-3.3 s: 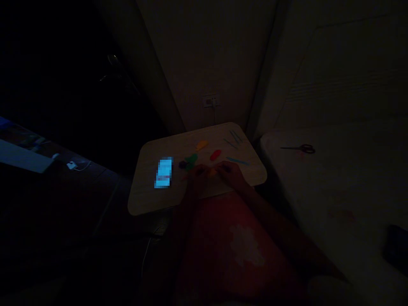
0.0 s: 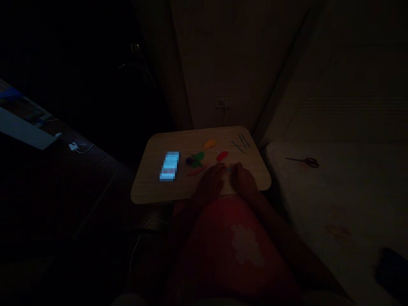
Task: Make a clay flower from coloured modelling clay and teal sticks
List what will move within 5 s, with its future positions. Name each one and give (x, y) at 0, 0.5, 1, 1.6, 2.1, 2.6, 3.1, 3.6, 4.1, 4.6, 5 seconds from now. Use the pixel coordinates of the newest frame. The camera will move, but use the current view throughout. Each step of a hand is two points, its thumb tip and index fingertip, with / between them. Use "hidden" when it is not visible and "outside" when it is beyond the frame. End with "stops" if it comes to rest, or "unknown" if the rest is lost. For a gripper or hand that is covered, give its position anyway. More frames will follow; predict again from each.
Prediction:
left hand: (223, 182)/(229, 167) (222, 181)/(226, 168) (222, 180)/(228, 172) (222, 177)/(228, 176) (222, 181)/(225, 166) (221, 180)/(224, 165) (226, 185)/(232, 175) stops
right hand: (233, 171)/(233, 170) (232, 178)/(229, 174) (236, 180)/(230, 176) (236, 183)/(232, 179) (242, 176)/(236, 173) (239, 163)/(235, 164) (227, 163)/(230, 161) (223, 161)/(231, 157) (220, 162)/(227, 158) (225, 155)/(226, 158) (224, 156)/(226, 157)

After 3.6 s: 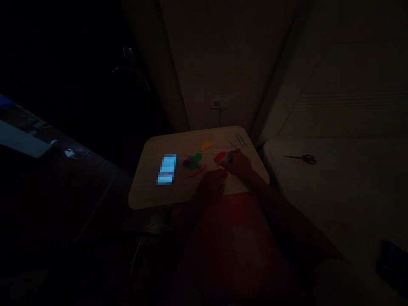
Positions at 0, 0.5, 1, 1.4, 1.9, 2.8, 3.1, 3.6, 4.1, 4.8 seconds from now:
light blue plastic clay knife: (226, 161) (225, 162) (224, 162) (223, 163) (222, 162) (223, 163) (226, 162) (227, 164) (230, 165) (231, 169)
right hand: (221, 161)/(229, 157) (218, 162)/(224, 158) (223, 156)/(224, 158) (222, 157)/(224, 157) (219, 159)/(223, 159) (218, 157)/(223, 158) (223, 157)/(229, 160) (224, 158)/(229, 161) (230, 161)/(232, 165) (231, 162)/(233, 167)

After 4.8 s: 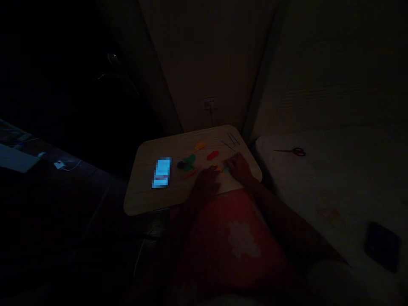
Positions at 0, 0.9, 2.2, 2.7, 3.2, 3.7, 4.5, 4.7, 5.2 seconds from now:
light blue plastic clay knife: (226, 167) (225, 167) (219, 166) (218, 164) (220, 163) (223, 173) (223, 179) (221, 176) (220, 167)
left hand: (219, 185)/(222, 172) (218, 184)/(219, 167) (217, 183)/(218, 167) (217, 183)/(218, 167) (217, 183)/(219, 169) (215, 180)/(216, 167) (217, 178)/(218, 179) (214, 175)/(215, 177) (211, 171)/(215, 166)
right hand: (225, 161)/(227, 166) (223, 162)/(226, 166) (218, 159)/(222, 163) (216, 159)/(221, 162) (219, 155)/(222, 160) (228, 158)/(234, 161) (227, 182)/(225, 181) (225, 178)/(220, 176) (226, 169)/(223, 168)

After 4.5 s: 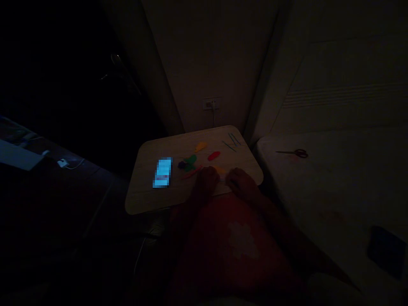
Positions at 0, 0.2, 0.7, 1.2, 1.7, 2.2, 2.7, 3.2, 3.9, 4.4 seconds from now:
light blue plastic clay knife: (224, 179) (222, 177) (221, 167) (222, 169) (224, 170) (223, 165) (222, 170) (222, 170) (227, 164) (230, 158)
left hand: (218, 179)/(219, 180) (215, 176)/(216, 177) (212, 172)/(216, 167) (215, 177)/(220, 169) (215, 177)/(220, 169) (216, 180)/(221, 173) (216, 180)/(221, 172) (216, 180)/(221, 169) (214, 178)/(220, 169) (214, 173)/(214, 174)
right hand: (228, 183)/(226, 182) (226, 179)/(221, 177) (227, 169)/(224, 169) (228, 174)/(224, 172) (229, 175)/(225, 173) (233, 170)/(227, 167) (227, 176)/(223, 174) (228, 176)/(224, 175) (236, 165)/(232, 165) (236, 165)/(233, 160)

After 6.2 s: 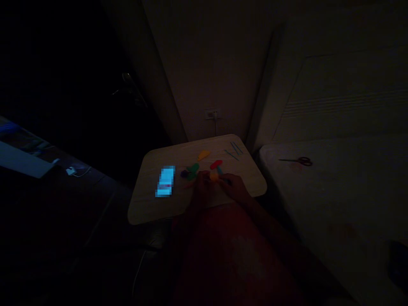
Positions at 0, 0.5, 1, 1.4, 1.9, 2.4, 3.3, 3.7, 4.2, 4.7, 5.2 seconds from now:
light blue plastic clay knife: (221, 173) (222, 172) (226, 170) (227, 172) (230, 172) (229, 174) (226, 177) stops
left hand: (212, 182)/(210, 175) (212, 182)/(215, 176) (220, 191)/(224, 180) (221, 193)/(224, 181) (220, 194)/(225, 184) stops
right hand: (218, 181)/(216, 181) (226, 176)/(220, 177) (232, 173)/(229, 170) (234, 169)/(234, 170) (236, 166)/(236, 170) unknown

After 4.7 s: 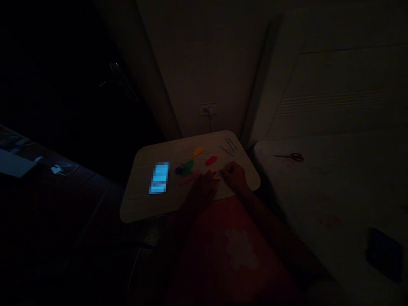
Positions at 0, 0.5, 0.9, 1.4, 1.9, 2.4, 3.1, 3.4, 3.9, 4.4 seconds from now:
right hand: (222, 169)/(230, 171) (222, 171)/(228, 172) (224, 173)/(226, 172) (224, 175)/(223, 175) stops

